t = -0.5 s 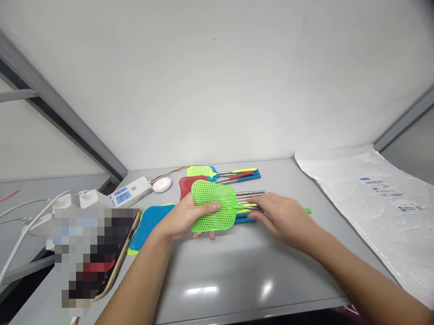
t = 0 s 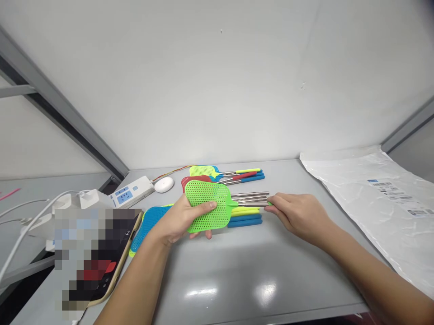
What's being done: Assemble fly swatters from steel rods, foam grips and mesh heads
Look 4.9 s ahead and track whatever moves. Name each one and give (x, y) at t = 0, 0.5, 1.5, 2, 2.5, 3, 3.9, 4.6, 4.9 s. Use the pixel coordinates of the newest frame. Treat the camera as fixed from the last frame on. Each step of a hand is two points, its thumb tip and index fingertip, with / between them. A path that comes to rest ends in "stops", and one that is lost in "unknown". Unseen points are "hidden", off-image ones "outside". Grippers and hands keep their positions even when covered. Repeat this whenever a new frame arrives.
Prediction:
green telescopic fly swatter: (217, 205) (218, 205) (167, 266) (133, 303) (167, 312) (44, 324) outside outside hidden
left hand: (217, 205)/(221, 200) (218, 206)/(222, 200) (200, 260)/(229, 270) (165, 300)/(202, 299) (210, 317)/(248, 324) (212, 307)/(246, 301) (223, 258)/(251, 271) (219, 254)/(246, 260) (159, 239)/(190, 247)
right hand: (269, 207)/(273, 208) (269, 207)/(275, 210) (255, 277)/(260, 277) (296, 298)/(303, 299) (268, 318)/(278, 312) (279, 304)/(289, 300) (289, 269)/(290, 266) (313, 270)/(314, 270) (322, 261)/(321, 262)

